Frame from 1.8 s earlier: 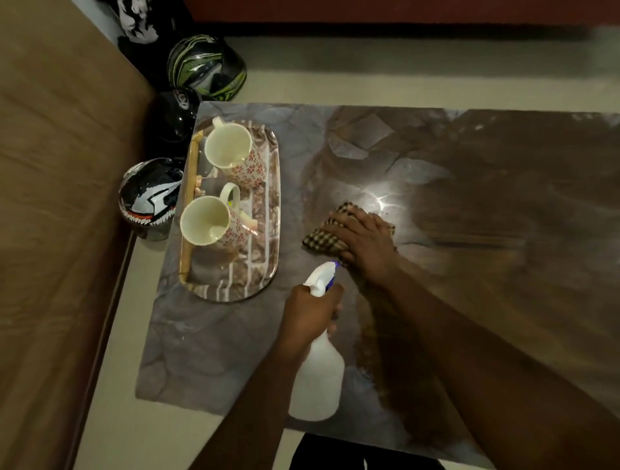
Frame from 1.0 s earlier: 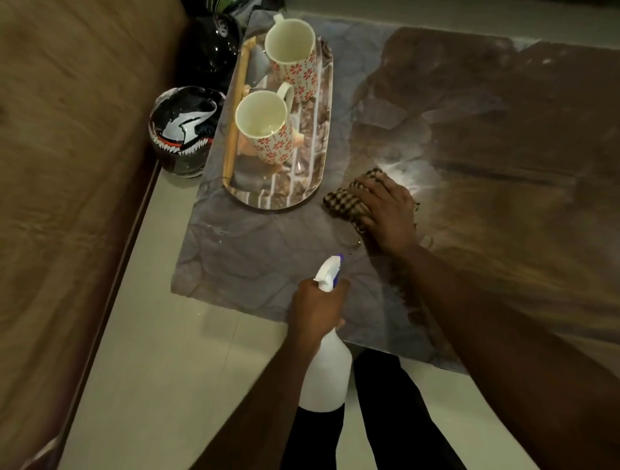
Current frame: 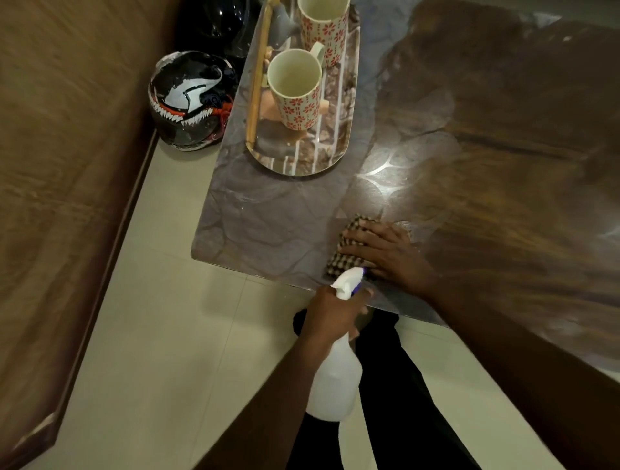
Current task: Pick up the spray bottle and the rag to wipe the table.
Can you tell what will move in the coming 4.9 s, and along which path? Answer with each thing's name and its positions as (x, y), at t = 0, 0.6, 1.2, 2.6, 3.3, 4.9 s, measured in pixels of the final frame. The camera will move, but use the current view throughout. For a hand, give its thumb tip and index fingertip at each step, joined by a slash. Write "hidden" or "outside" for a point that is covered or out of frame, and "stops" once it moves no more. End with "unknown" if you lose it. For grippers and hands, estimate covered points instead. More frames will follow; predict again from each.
white spray bottle with blue nozzle: (338, 363) (347, 317) (371, 219) (427, 143) (425, 151) (561, 223)
checkered rag: (358, 246) (400, 200) (405, 166) (382, 259) (363, 272) (457, 293)
left hand: (372, 289)/(363, 284) (373, 251)/(358, 234) (389, 140)/(381, 149) (459, 133)/(443, 82) (457, 138)/(441, 94) (612, 232)/outside
right hand: (361, 268)/(346, 246) (402, 215)/(396, 185) (398, 187)/(387, 160) (382, 273)/(371, 248) (363, 289)/(350, 266) (457, 305)/(453, 280)

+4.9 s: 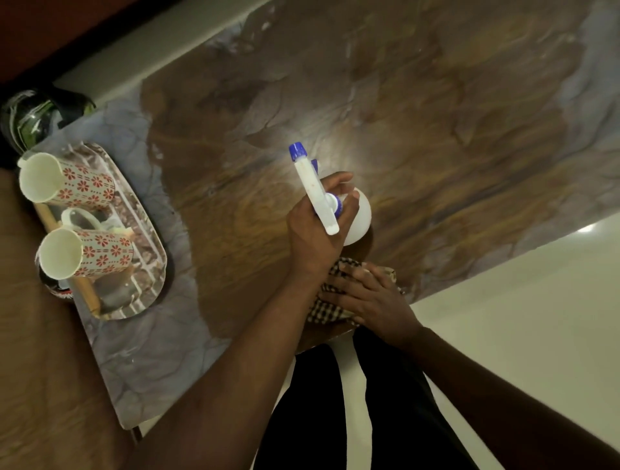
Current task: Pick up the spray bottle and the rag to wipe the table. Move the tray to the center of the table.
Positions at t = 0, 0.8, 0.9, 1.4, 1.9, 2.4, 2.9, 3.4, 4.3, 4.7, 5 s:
white spray bottle with blue nozzle: (337, 204) (560, 42) (612, 26) outside outside outside stops
checkered rag: (344, 291) (548, 141) (577, 125) outside outside stops
patterned serving tray: (100, 233) (100, 233) (100, 233) (100, 233) (100, 233) (100, 233) (100, 233) (100, 233) (103, 230) (118, 238) (160, 212)
white mug with red flowers: (64, 181) (64, 181) (64, 181) (64, 181) (64, 181) (64, 181) (64, 181) (64, 181) (68, 177) (78, 180) (124, 145)
white mug with red flowers: (83, 253) (83, 253) (83, 253) (83, 253) (83, 253) (83, 253) (83, 253) (83, 253) (96, 246) (107, 251) (148, 230)
left hand: (359, 197)/(344, 173) outside outside outside outside (614, 75)/(617, 20) (347, 149)/(325, 111) (138, 277)/(127, 263) (66, 271)/(76, 281) (77, 278)/(86, 287) (110, 254)/(119, 264)
right hand: (343, 308)/(325, 289) (553, 158)/(547, 124) (587, 129)/(579, 102) outside outside (609, 97)/(611, 84) (364, 145)/(364, 125) (182, 245)/(183, 233) (132, 212)/(148, 209) (140, 215)/(159, 215) (182, 192)/(198, 197)

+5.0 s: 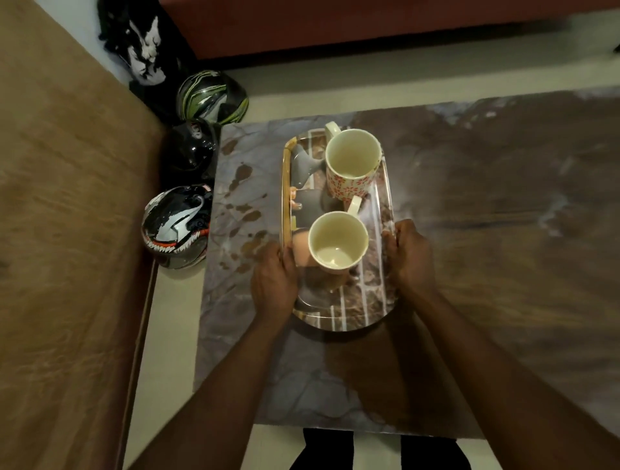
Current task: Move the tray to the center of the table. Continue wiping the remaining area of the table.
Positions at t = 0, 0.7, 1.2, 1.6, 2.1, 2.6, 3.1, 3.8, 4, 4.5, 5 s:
white spray bottle with blue nozzle: outside outside outside outside outside outside outside (245, 326) (245, 319) (247, 253) (231, 222)
checkered rag: outside outside outside outside outside outside outside (340, 257) (326, 236) (331, 237) (290, 204)
patterned serving tray: (339, 229) (582, 248) (587, 248) (574, 220) (574, 220) (574, 220) (574, 220) (574, 220) (574, 220) (574, 220) hidden
white mug with red flowers: (352, 163) outside outside outside outside outside outside hidden hidden hidden hidden
white mug with red flowers: (338, 243) outside outside outside outside outside outside hidden hidden hidden hidden
left hand: (285, 246)/(282, 257) (559, 251)/(538, 260) (559, 236)/(534, 235) outside outside outside outside (247, 274)/(250, 271) (255, 247)/(262, 253) (277, 195)/(275, 207) (257, 164)/(252, 173)
right hand: (386, 225)/(392, 234) outside outside outside outside outside outside (339, 270)/(330, 240) (325, 239)/(321, 215) (323, 255)/(328, 223) (276, 211)/(280, 188)

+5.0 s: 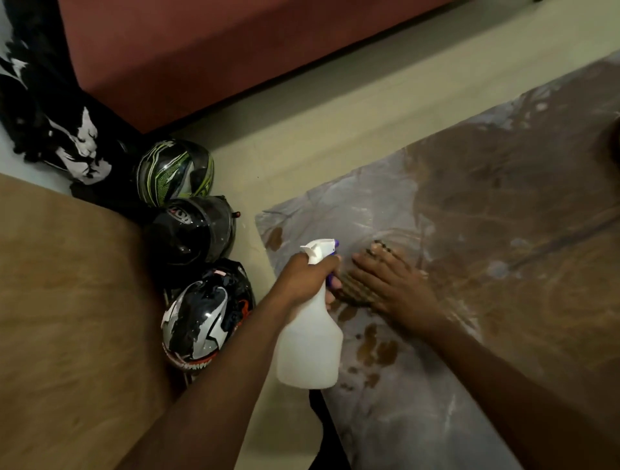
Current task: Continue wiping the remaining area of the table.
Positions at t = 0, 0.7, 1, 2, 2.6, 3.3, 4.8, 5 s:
white spray bottle with blue nozzle: (311, 328) (275, 325) (268, 334) (285, 382) (324, 454) outside outside outside
checkered rag: (366, 277) (386, 171) (336, 229) (290, 235) (365, 321) (309, 323) outside (473, 412)
left hand: (336, 260)/(337, 273) (283, 261)/(285, 270) (273, 269)/(276, 281) (290, 317)/(298, 318) (327, 386)/(316, 355) (347, 441)/(342, 432) outside outside
right hand: (367, 298)/(357, 268) (378, 183)/(390, 157) (334, 242)/(325, 214) (287, 253)/(280, 227) (379, 347)/(353, 321) (314, 348)/(297, 324) outside (480, 455)/(481, 410)

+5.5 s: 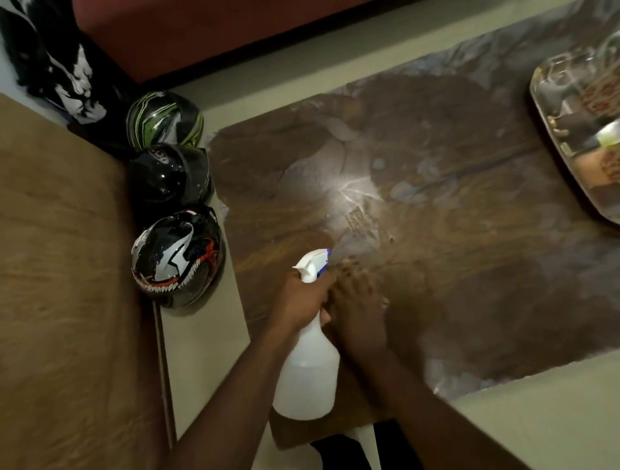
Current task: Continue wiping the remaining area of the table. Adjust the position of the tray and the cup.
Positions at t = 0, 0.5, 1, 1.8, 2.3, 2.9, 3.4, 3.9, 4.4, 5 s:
white spray bottle with blue nozzle: (309, 349) (299, 291) (295, 291) (293, 302) (337, 267) outside outside outside outside outside
checkered rag: (347, 271) (324, 229) (303, 189) (340, 274) (413, 322) outside outside outside outside outside
patterned serving tray: (584, 131) (584, 131) (584, 131) (584, 131) (584, 131) (584, 131) (584, 131) (584, 131) (584, 131) outside
white mug with red flowers: (604, 92) (604, 92) (604, 92) (604, 92) (604, 92) (604, 92) (604, 92) (604, 92) (604, 92) outside
left hand: (330, 274)/(327, 273) (325, 201)/(320, 214) (309, 204)/(307, 209) (288, 242)/(287, 234) (360, 247)/(330, 237) outside outside outside outside (573, 152)/(568, 153)
right hand: (327, 307)/(326, 278) (306, 253)/(300, 235) (305, 209)/(296, 188) (335, 298)/(312, 279) (438, 384)/(398, 335) outside outside outside outside outside

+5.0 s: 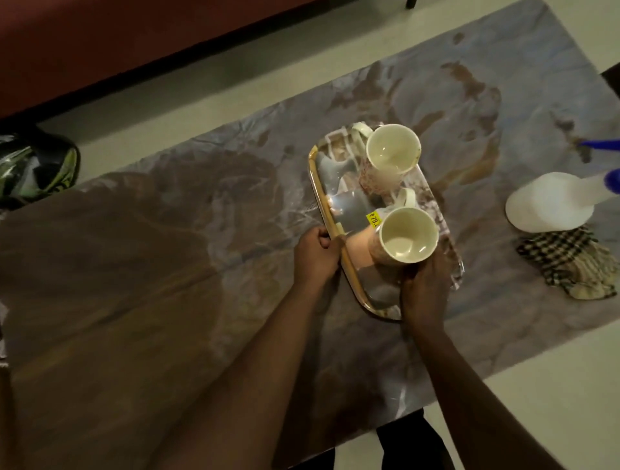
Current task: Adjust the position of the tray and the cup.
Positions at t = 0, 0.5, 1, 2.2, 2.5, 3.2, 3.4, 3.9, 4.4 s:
patterned serving tray: (384, 221) (345, 234) (324, 245) (303, 243) stops
white mug with red flowers: (390, 156) (318, 178) (276, 209) (245, 240) (241, 240) (244, 246) (244, 246) (249, 252) (249, 246)
white mug with red flowers: (404, 236) (373, 240) (353, 241) (330, 223) (327, 225) (330, 227) (330, 227) (335, 219) (341, 214)
left hand: (341, 236)/(338, 236) (318, 272)/(315, 276) (243, 271)/(237, 273) (237, 302)/(228, 298) (232, 301)/(222, 298) (209, 294)/(181, 294) (242, 241)/(199, 222) (271, 271)/(250, 220) (281, 256)/(256, 215)
right hand: (417, 264)/(425, 238) (391, 253)/(392, 228) (422, 246)/(421, 231) (390, 212)/(386, 204) (387, 215)/(385, 208) (383, 193)/(388, 177) (325, 224)/(322, 175) (318, 247)/(315, 196) (319, 231)/(345, 187)

